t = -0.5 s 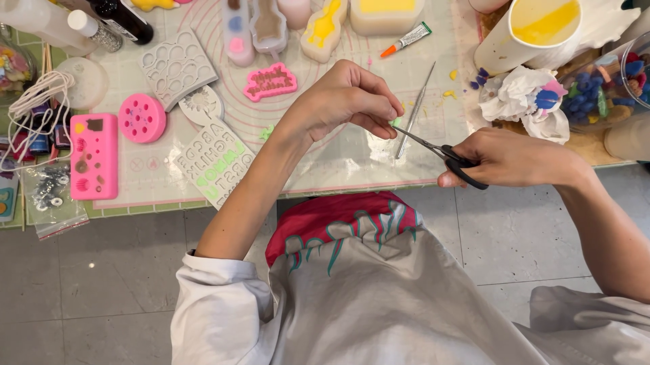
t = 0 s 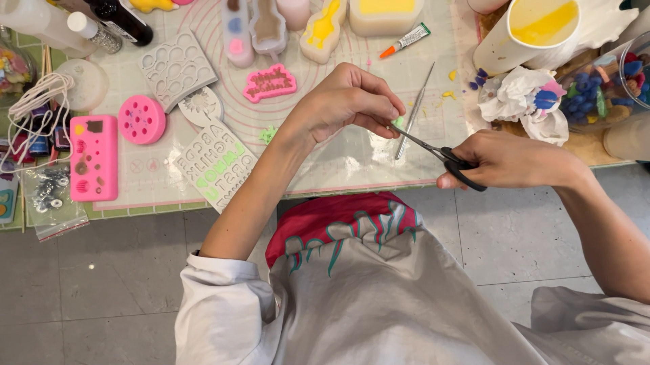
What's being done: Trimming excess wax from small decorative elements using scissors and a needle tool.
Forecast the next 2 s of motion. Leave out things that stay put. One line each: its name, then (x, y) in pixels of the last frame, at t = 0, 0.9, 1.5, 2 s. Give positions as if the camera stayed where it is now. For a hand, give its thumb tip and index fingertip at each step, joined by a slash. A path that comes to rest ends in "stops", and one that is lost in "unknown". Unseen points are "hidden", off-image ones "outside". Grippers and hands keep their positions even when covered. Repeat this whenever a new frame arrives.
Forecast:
black-handled scissors: (443, 155) (453, 142) (456, 143) (456, 147)
small green wax piece: (396, 124) (434, 88) stops
left hand: (393, 110)/(400, 112) (422, 86)/(427, 81) stops
right hand: (434, 183)/(476, 182) (442, 165)/(458, 176) (444, 160)/(463, 182) (443, 163)/(463, 188)

